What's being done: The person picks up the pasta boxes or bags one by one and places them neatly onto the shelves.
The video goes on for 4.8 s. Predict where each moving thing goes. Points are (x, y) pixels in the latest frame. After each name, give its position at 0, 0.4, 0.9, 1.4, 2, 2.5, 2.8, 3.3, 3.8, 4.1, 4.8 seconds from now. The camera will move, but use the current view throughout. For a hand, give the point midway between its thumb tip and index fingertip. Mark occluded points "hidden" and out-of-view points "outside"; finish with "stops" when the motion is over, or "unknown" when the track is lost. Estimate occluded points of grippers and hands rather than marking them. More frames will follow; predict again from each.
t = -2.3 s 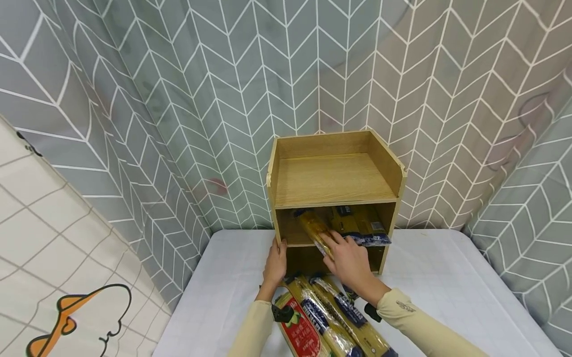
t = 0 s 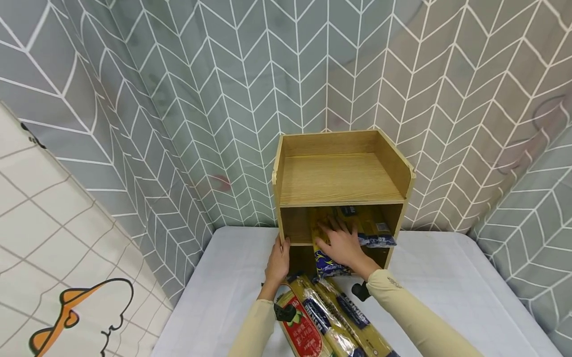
spaghetti bag with blue and yellow ends: (324, 236) (325, 234) (324, 232) (322, 222) (323, 217) stops
right hand: (316, 233) (316, 245) (321, 254) (325, 240) (328, 236) (336, 242) (347, 270) (343, 300) (339, 306) (340, 304) (348, 304)

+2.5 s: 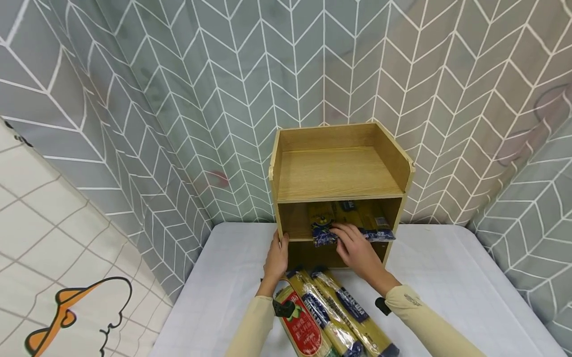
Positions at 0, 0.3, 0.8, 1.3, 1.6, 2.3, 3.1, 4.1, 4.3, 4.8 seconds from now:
spaghetti bag with blue label: (355, 309) (355, 309) (355, 309) (355, 311) (355, 311) (360, 305) (361, 302) (346, 276) (341, 260) (330, 243)
right hand: (334, 238) (346, 265) (341, 295) (337, 301) (339, 299) (346, 299) (354, 304) (345, 284) (339, 269) (323, 246)

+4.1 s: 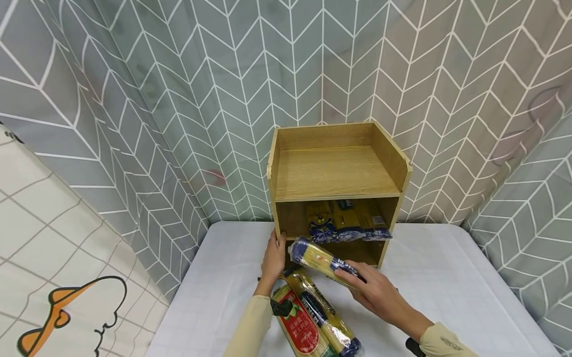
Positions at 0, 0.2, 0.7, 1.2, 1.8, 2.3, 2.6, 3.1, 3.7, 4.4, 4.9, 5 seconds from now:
spaghetti bag with blue label: (344, 275) (340, 259) (328, 242) (319, 233) (317, 235) (310, 234) (308, 234) (303, 233) stops
right hand: (342, 282) (337, 268) (321, 245) (312, 232) (310, 231) (304, 236) (298, 240) (289, 234) (290, 226) (290, 240) (296, 260) (296, 257)

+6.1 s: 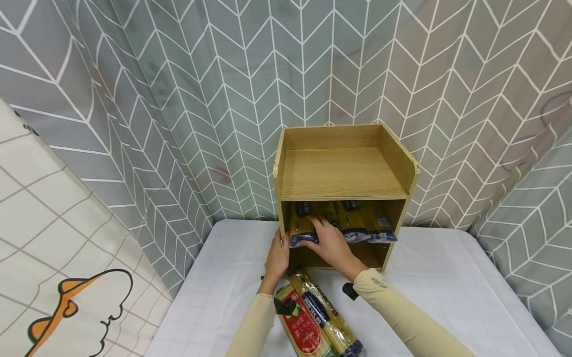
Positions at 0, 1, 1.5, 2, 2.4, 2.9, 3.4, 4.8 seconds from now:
spaghetti bag with blue label: (323, 310) (323, 310) (323, 310) (323, 310) (323, 311) (324, 310) (330, 302) (346, 295)
right hand: (302, 232) (301, 233) (306, 248) (315, 289) (311, 298) (310, 308) (318, 300) (346, 299)

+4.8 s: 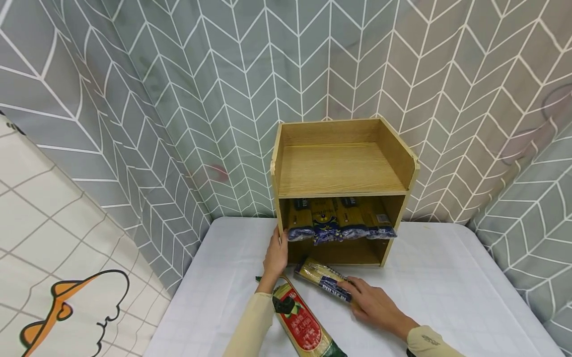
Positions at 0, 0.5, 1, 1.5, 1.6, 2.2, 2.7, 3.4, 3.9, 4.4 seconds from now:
spaghetti bag with blue label: (345, 293) (356, 279) (365, 269) (371, 261) (372, 261) (368, 262) (368, 260) (367, 250) (367, 246) (366, 246)
right hand: (345, 296) (356, 283) (363, 269) (363, 256) (363, 255) (363, 277) (364, 278) (361, 269) (360, 266) (355, 271)

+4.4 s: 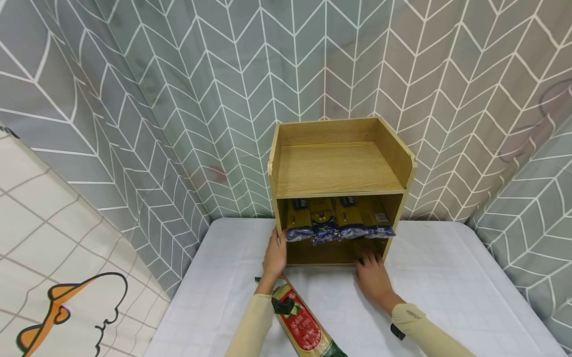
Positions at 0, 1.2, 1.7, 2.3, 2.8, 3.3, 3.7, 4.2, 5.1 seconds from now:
red and green spaghetti bag: (299, 318) (299, 320) (300, 319) (308, 309) (311, 305) (310, 303) (313, 300) (326, 299) (347, 279)
right hand: (355, 271) (318, 333) (319, 332) (326, 311) (325, 303) (315, 310) (320, 309) (335, 307) (357, 289)

